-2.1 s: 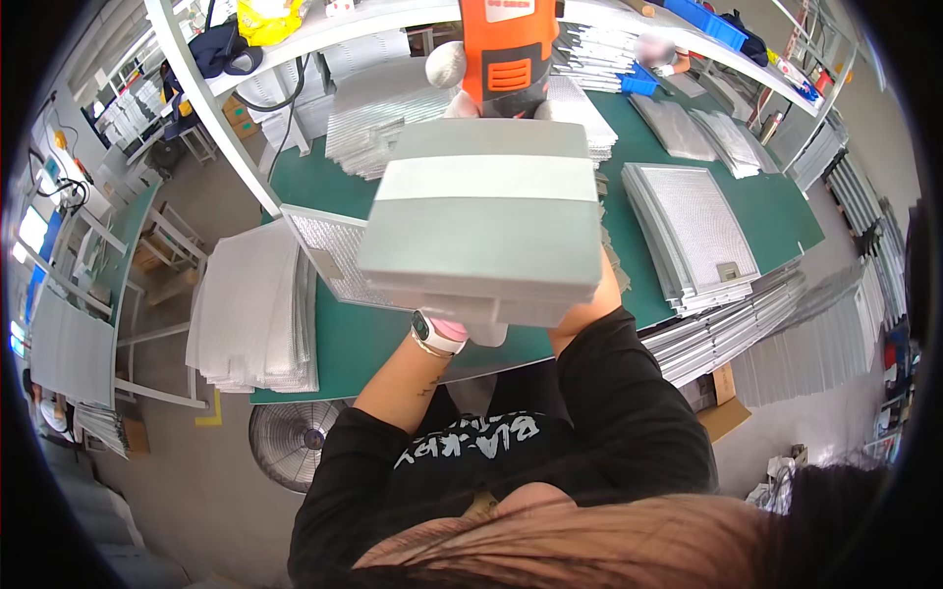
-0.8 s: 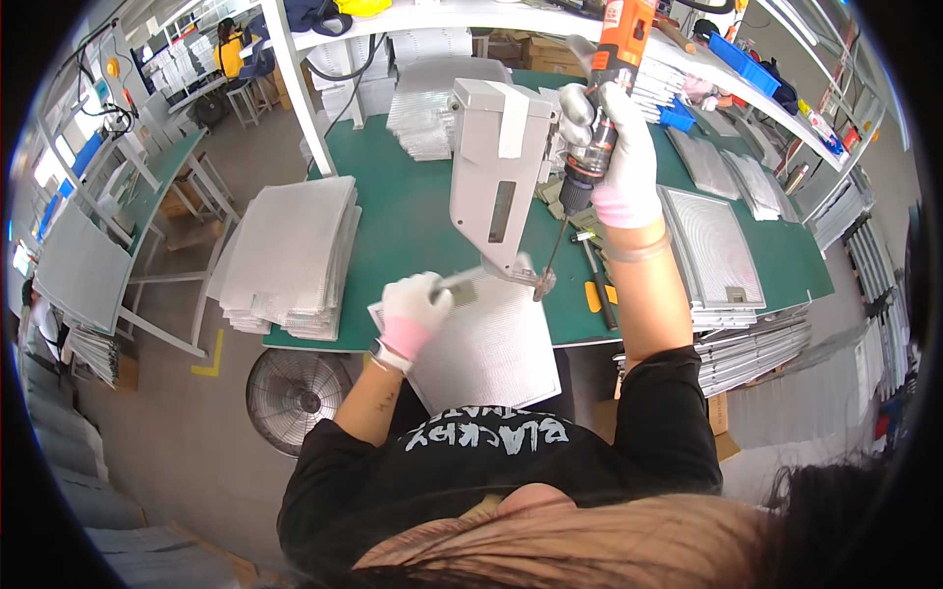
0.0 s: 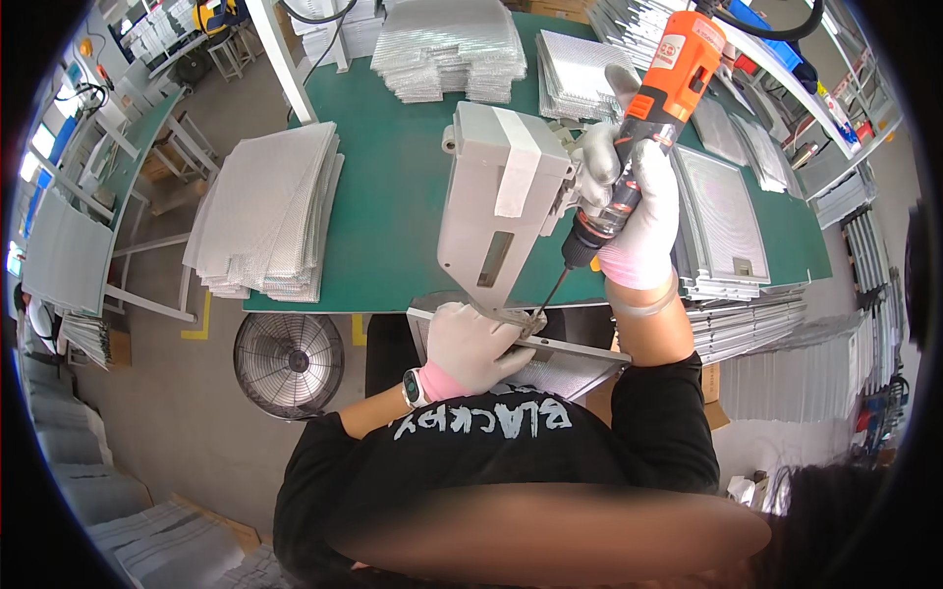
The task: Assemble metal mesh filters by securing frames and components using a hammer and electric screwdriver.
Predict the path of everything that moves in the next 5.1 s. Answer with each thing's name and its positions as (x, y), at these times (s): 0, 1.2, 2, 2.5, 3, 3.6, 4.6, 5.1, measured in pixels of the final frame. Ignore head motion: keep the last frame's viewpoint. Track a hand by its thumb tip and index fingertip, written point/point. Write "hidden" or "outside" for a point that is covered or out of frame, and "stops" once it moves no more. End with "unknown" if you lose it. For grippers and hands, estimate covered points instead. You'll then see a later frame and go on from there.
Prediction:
orange electric screwdriver with screw feeder: (634, 159) (654, 117) outside stops
framed metal mesh filter: (542, 362) (534, 347) (468, 278) (468, 282) (470, 282) (461, 287) (450, 267) (480, 209)
small hammer with black handle: (609, 241) (609, 241) (609, 241) (549, 220) (544, 214) (419, 214) (533, 228) (534, 229)
left hand: (531, 348)/(511, 338) (520, 328)/(515, 306) (377, 306)/(368, 284) (392, 357)/(413, 359) (397, 363)/(412, 363) (404, 372)/(415, 365) (405, 351)/(378, 309) (516, 269)/(459, 208)
right hand: (649, 142)/(607, 73) (676, 92)/(620, 42) (636, 222)/(652, 192) (565, 258)/(567, 227) (564, 259)/(564, 224) (445, 243)/(438, 211) (554, 270)/(557, 239) (531, 284)/(540, 252)

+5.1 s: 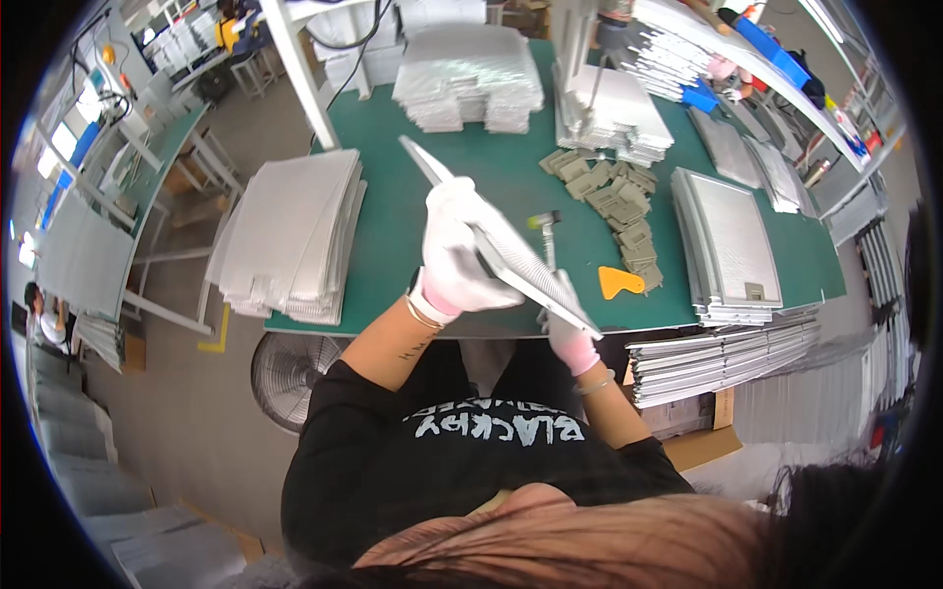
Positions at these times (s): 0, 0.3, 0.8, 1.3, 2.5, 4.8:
framed metal mesh filter: (498, 240) (441, 182) (435, 197) (431, 198) (792, 323) (492, 295)
small hammer with black handle: (551, 258) (602, 266) (651, 228) (610, 262) (573, 246) (573, 246)
left hand: (532, 299)/(479, 241) (543, 271)/(546, 228) (554, 228)/(534, 207) (554, 232)/(530, 210) (686, 309)/(695, 288) (394, 267)/(407, 217)
right hand: (547, 311)/(556, 280) (605, 304)/(612, 279) (673, 306)/(678, 248) (625, 310)/(628, 271) (771, 394)/(777, 380) (605, 254)/(587, 242)

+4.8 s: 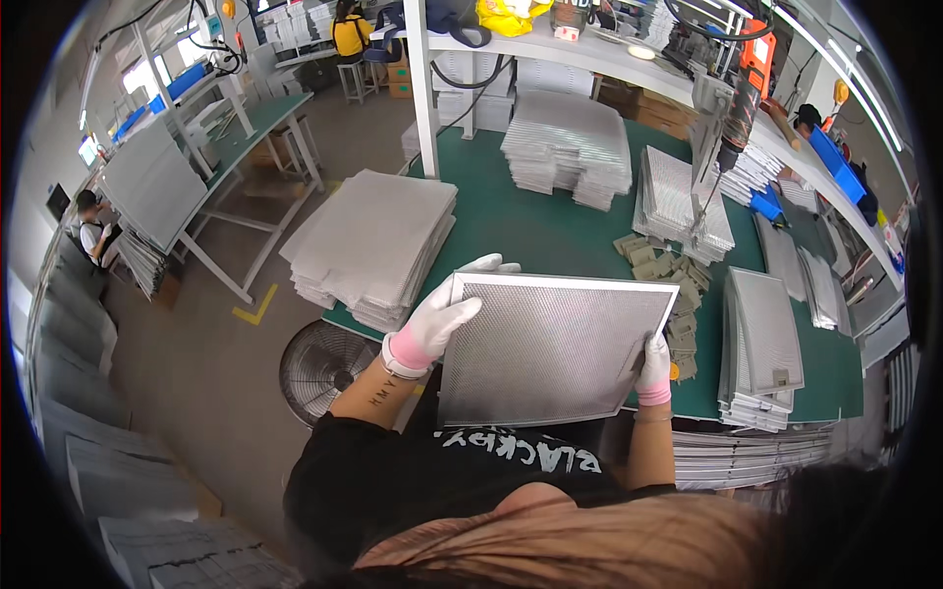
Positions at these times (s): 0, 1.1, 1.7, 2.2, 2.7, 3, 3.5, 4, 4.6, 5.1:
framed metal mesh filter: (548, 348) (787, 322) (756, 336) (752, 352) (756, 352) (755, 350) (761, 356) (762, 341) stops
left hand: (481, 299)/(499, 260) (521, 293)/(533, 281) (546, 340)/(549, 333) (654, 361)/(657, 352) (738, 329)/(716, 308) (730, 329)/(717, 327) (743, 327)/(715, 316) (402, 283)/(366, 262) (353, 275)/(322, 244) (333, 288)/(331, 263)
right hand: (651, 335)/(638, 321) (799, 387)/(792, 382) (790, 364)/(804, 364) (794, 383)/(790, 390) (784, 381)/(784, 386) (789, 382)/(785, 390) (789, 385)/(795, 394) (650, 420)/(654, 411) (583, 373)/(585, 359) (618, 201)/(624, 194)

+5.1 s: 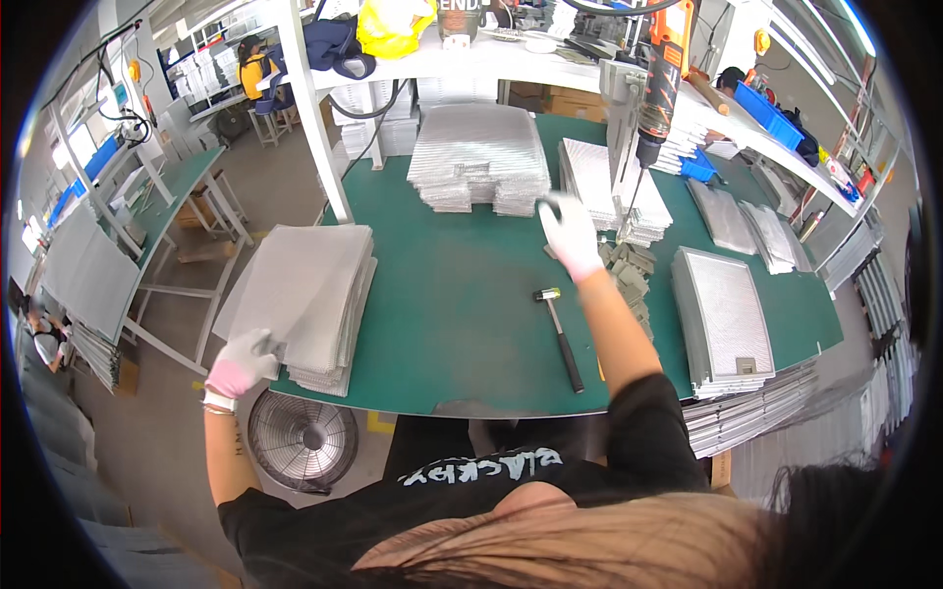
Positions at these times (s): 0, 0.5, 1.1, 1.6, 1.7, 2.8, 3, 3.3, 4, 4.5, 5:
fine notched mesh sheet: (292, 294) (253, 244) (418, 340) (448, 335) (458, 340) hidden hidden hidden hidden hidden hidden
coarse notched mesh sheet: (477, 146) (469, 144) (454, 146) (482, 138) (477, 135) (462, 336) (460, 336) (462, 336) (471, 324) stops
shiny notched mesh sheet: (601, 180) (601, 180) (601, 180) (601, 180) (601, 180) (601, 180) (601, 180) (601, 180) (602, 180) (613, 181) (569, 162)
left hand: (273, 359)/(267, 333) (217, 309)/(214, 283) (518, 404)/(511, 379) (478, 388)/(470, 351) (491, 394)/(484, 356) (421, 382)/(390, 350) (423, 383)/(391, 351) (422, 381)/(390, 349) (426, 372)/(416, 340) (424, 368)/(415, 337) (464, 348)/(445, 311)
right hand: (544, 210)/(549, 201) (512, 158)/(535, 149) (499, 135)/(519, 108) (523, 131)/(540, 117) (525, 128)/(528, 107) (516, 372)/(521, 349) (515, 373)/(520, 349) (515, 373)/(521, 349) (592, 180)/(612, 178) (609, 205)/(627, 203) (579, 260)/(617, 221)

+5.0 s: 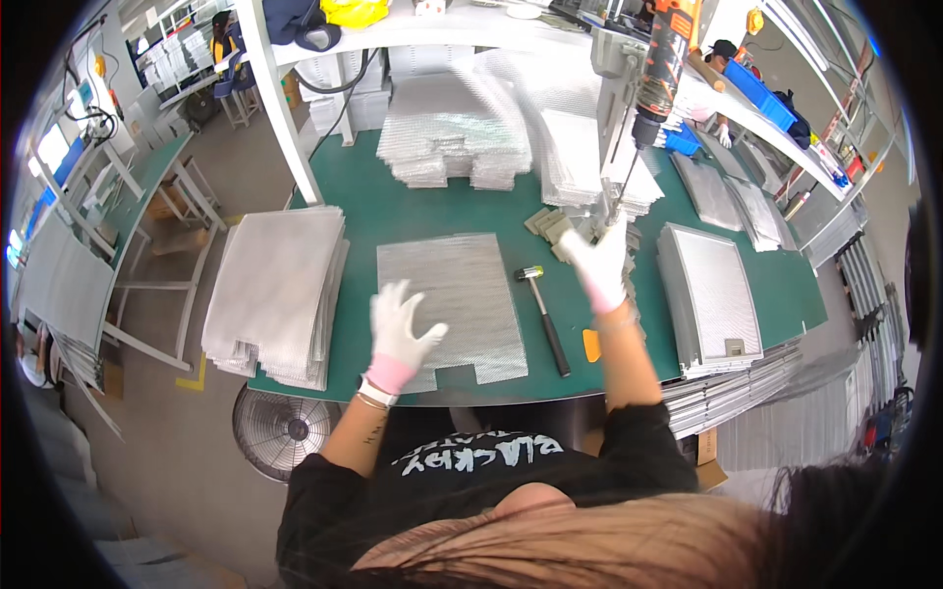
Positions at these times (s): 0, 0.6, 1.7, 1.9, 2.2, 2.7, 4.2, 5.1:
shiny notched mesh sheet: (553, 133) (451, 294) (454, 306) (454, 319) (463, 323) (455, 331) (457, 336) (465, 355)
olive plastic latch piece: hidden hidden hidden (611, 268) (614, 262) (469, 419) (479, 410) (499, 427)
left hand: (444, 333)/(422, 294) (411, 346)/(383, 311) (414, 356)/(396, 311) (418, 369)/(404, 326) (438, 415)/(431, 384) (435, 411)/(445, 410) (469, 412)/(475, 393) (497, 404)/(507, 374)
right hand: (564, 237)/(605, 196) (514, 333)/(540, 279) (583, 274)/(598, 262) (603, 271)/(620, 265) (603, 270)/(614, 250) (481, 419)/(468, 420) (474, 415)/(461, 425) (504, 411)/(495, 411)

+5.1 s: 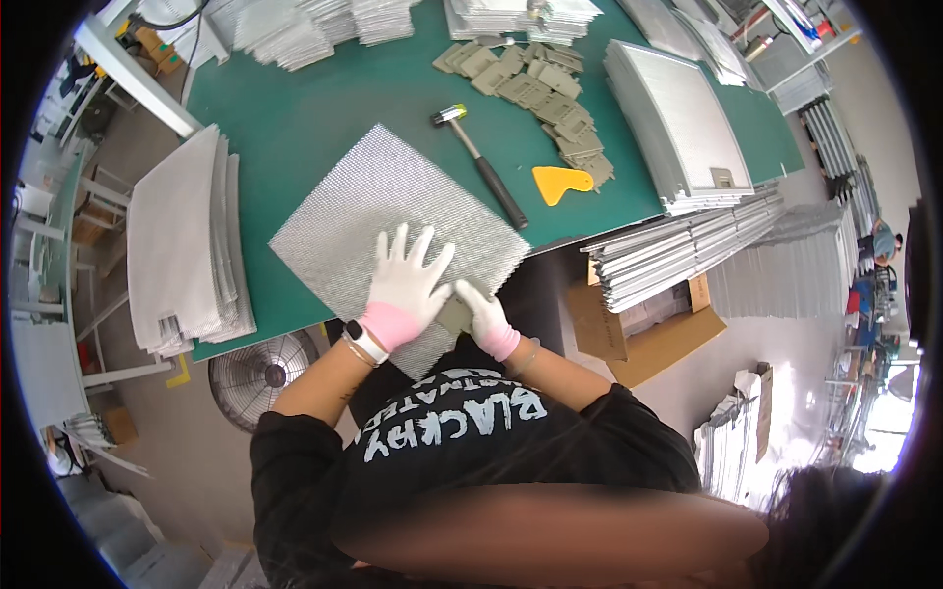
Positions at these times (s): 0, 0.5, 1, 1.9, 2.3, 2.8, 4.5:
shiny notched mesh sheet: (390, 236) (377, 194) (377, 194) (375, 217) (341, 187) (360, 149) hidden
olive plastic latch piece: (455, 314) (409, 257) (409, 257) (393, 294) (370, 243) (373, 214) hidden
bendable aluminum frame strip: hidden hidden (407, 364) (510, 308) (486, 271) (490, 260) hidden
left hand: (450, 283)/(452, 243) (479, 340)/(496, 315) (207, 405)/(248, 378) (440, 299)/(457, 288) (439, 207)/(443, 203) (444, 191)/(447, 189) (216, 397)/(215, 339)
right hand: (462, 288)/(453, 291) (566, 263)/(562, 260) (625, 268)/(603, 265) (474, 235)/(470, 234) (482, 261)/(473, 226) (486, 257)/(478, 224) (474, 235)/(460, 206)

